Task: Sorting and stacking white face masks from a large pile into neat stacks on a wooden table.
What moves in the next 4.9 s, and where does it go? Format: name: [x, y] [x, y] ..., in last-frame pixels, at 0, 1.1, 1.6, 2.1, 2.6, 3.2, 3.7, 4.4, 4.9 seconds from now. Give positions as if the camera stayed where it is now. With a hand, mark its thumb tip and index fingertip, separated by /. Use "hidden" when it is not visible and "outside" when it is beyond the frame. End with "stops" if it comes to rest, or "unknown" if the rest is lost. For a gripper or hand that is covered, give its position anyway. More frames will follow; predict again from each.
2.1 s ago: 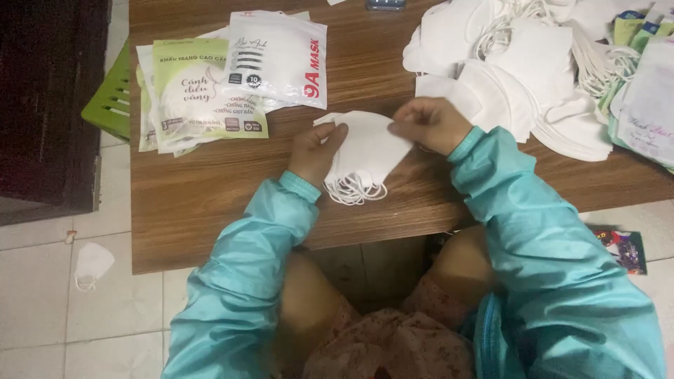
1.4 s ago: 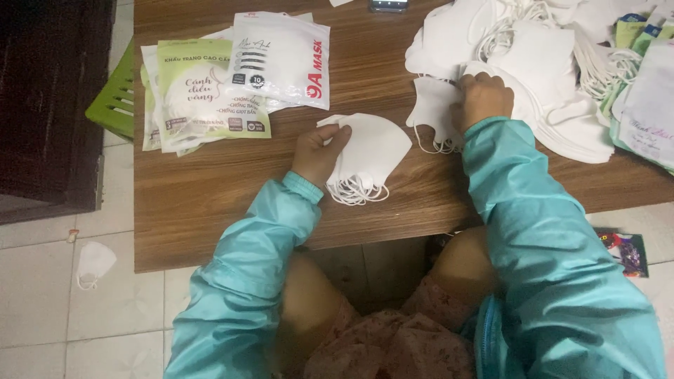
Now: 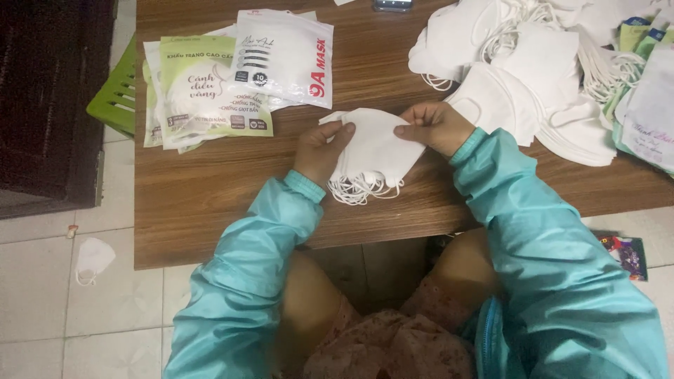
stack of white face masks: [358, 145] [365, 142] [365, 142] [366, 142] [355, 140] [362, 148] [366, 150] [373, 146] [373, 146]
white face mask: [488, 102] [488, 102] [470, 102] [468, 98] [423, 133] [394, 155] [388, 154] hidden hidden
left hand: [356, 124]/[353, 124] [348, 122]/[354, 125] [348, 123]/[353, 124] [349, 123]/[353, 123] [346, 121]/[339, 123] [361, 129]/[364, 130] [360, 131]/[363, 130] [356, 127]/[360, 126] [354, 127]/[358, 123]
right hand: [390, 134]/[393, 130] [486, 97]/[500, 79] [492, 97]/[500, 82] [490, 83]/[494, 68] [417, 113]/[421, 100] [385, 138]/[387, 133] [379, 138]/[381, 133] [496, 98]/[501, 74] [504, 97]/[500, 81]

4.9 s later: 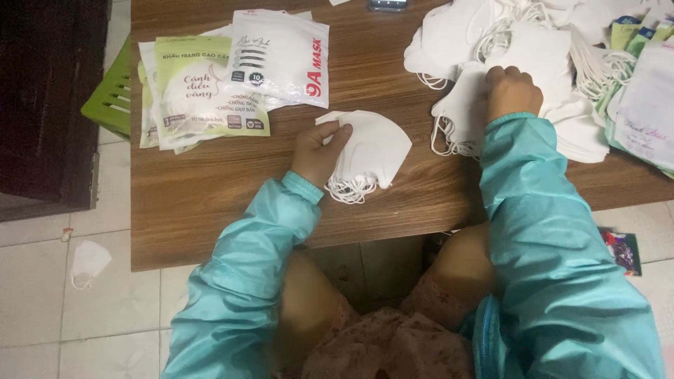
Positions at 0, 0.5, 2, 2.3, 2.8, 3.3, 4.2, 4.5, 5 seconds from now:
stack of white face masks: [369, 146] [370, 148] [366, 147] [358, 145] [353, 147] [361, 151] [371, 148] [370, 147] [361, 146]
white face mask: [465, 102] [467, 104] [462, 81] [425, 123] [389, 152] [383, 157] hidden hidden hidden
white face mask: hidden hidden hidden hidden [481, 103] [481, 103] [463, 106] [460, 102] [420, 132]
right hand: [498, 97]/[494, 82] [496, 95]/[497, 84] [483, 64]/[488, 65] [429, 97]/[433, 87] [388, 132]/[390, 127] [379, 136]/[381, 134] [481, 103]/[493, 80] [476, 85]/[481, 76] [420, 111]/[423, 102]

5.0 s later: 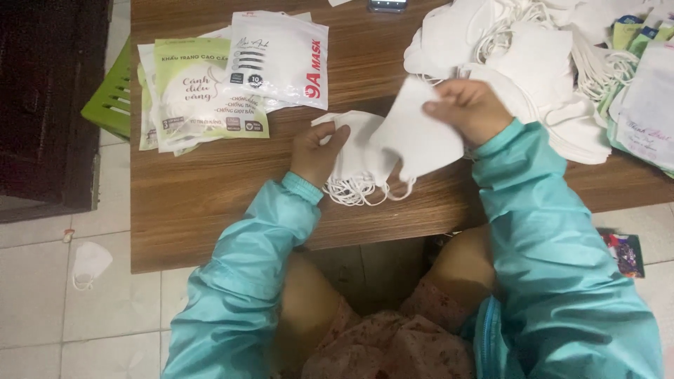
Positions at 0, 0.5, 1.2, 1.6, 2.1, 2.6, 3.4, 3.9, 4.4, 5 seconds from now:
stack of white face masks: [360, 145] [355, 150] [371, 159] [374, 149] [356, 141] [328, 118] [350, 136] [339, 129] [334, 126] [345, 128]
small stack of white face masks: [350, 184] [350, 184] [350, 184] [350, 184] [350, 184] [343, 185] [413, 106] [424, 97] stops
white face mask: [419, 131] [390, 157] [386, 163] hidden hidden hidden hidden hidden hidden hidden
white face mask: hidden hidden hidden hidden hidden hidden hidden [405, 99] [379, 132] [362, 145]
left hand: [345, 126]/[347, 125] [355, 129]/[356, 129] [362, 134]/[362, 135] [348, 128]/[349, 128] [337, 126]/[329, 125] [287, 111]/[291, 111] [329, 130]/[329, 111] [328, 126]/[326, 113] [345, 119]/[337, 112] [328, 115]/[335, 114]
right hand: [419, 109]/[423, 101] [387, 138]/[391, 134] [380, 140]/[382, 137] [402, 103]/[399, 105] [395, 115]/[395, 113] [348, 159]/[356, 124] [423, 113]/[428, 75] [420, 110]/[425, 85] [392, 127]/[394, 116] [373, 140]/[368, 112]

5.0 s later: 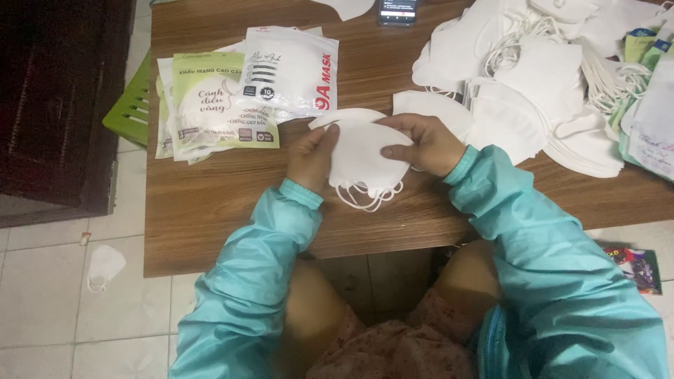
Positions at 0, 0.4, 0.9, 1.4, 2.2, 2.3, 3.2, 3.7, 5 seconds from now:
stack of white face masks: [352, 140] [352, 131] [342, 129] [348, 131] [352, 138] [352, 140] [358, 144] stops
white face mask: [369, 157] [362, 156] [399, 100] [366, 140] [360, 149] [361, 151] hidden hidden hidden
white face mask: hidden hidden hidden hidden hidden hidden [418, 112] [414, 114] [377, 152]
left hand: [335, 127]/[342, 127] [324, 119]/[336, 114] [307, 114]/[314, 110] [316, 115]/[324, 116] [332, 123]/[338, 122] [334, 125]/[339, 125] [335, 126]/[338, 123] [337, 129]/[341, 127] [342, 129]/[346, 130]
right hand: [380, 152]/[374, 125] [389, 160]/[375, 134] [432, 96]/[426, 85] [398, 125]/[390, 123] [381, 137]/[384, 119] [374, 144]/[379, 126] [424, 132]/[436, 95] [426, 110]/[428, 100] [388, 133]/[388, 130]

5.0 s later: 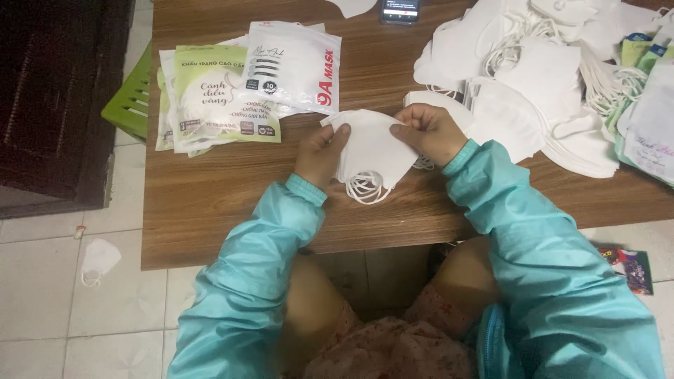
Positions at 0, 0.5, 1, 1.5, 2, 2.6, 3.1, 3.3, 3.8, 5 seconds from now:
white face mask: hidden hidden hidden [423, 112] [423, 112] [420, 117] [414, 127] [412, 127] [422, 116] [376, 152]
right hand: [392, 130]/[391, 127] [386, 135]/[384, 130] [384, 134]/[381, 129] [423, 132]/[437, 95] [425, 133]/[447, 87] [435, 121]/[435, 112] [412, 138]/[421, 106] [415, 131]/[421, 106] [432, 99]/[434, 93] [388, 124]/[387, 117]

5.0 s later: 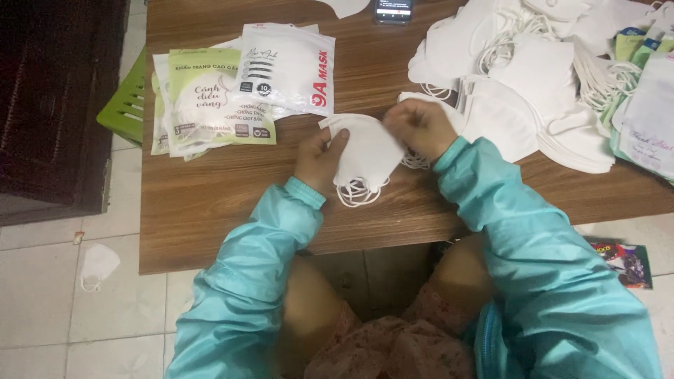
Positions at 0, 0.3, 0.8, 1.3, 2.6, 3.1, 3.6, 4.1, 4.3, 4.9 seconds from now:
stack of white face masks: [365, 148] [365, 148] [365, 148] [357, 146] [355, 166] [356, 162] [364, 171] [369, 150] [360, 139] [359, 140]
white face mask: hidden [416, 115] [416, 115] [419, 89] hidden hidden hidden hidden hidden hidden
left hand: [345, 126]/[347, 125] [343, 125]/[347, 124] [344, 127]/[345, 127] [340, 128]/[347, 130] [331, 130]/[328, 128] [325, 123]/[328, 132] [342, 130]/[347, 126] [347, 125]/[341, 128] [334, 113]/[339, 121] [336, 101]/[347, 115]
right hand: [383, 123]/[382, 117] [421, 129]/[433, 96] [422, 127]/[432, 86] [443, 81]/[443, 77] [362, 165]/[360, 144] [359, 170]/[361, 158] [367, 184]/[361, 168] [388, 127]/[380, 104] [393, 133]/[385, 91] [390, 127]/[380, 121]

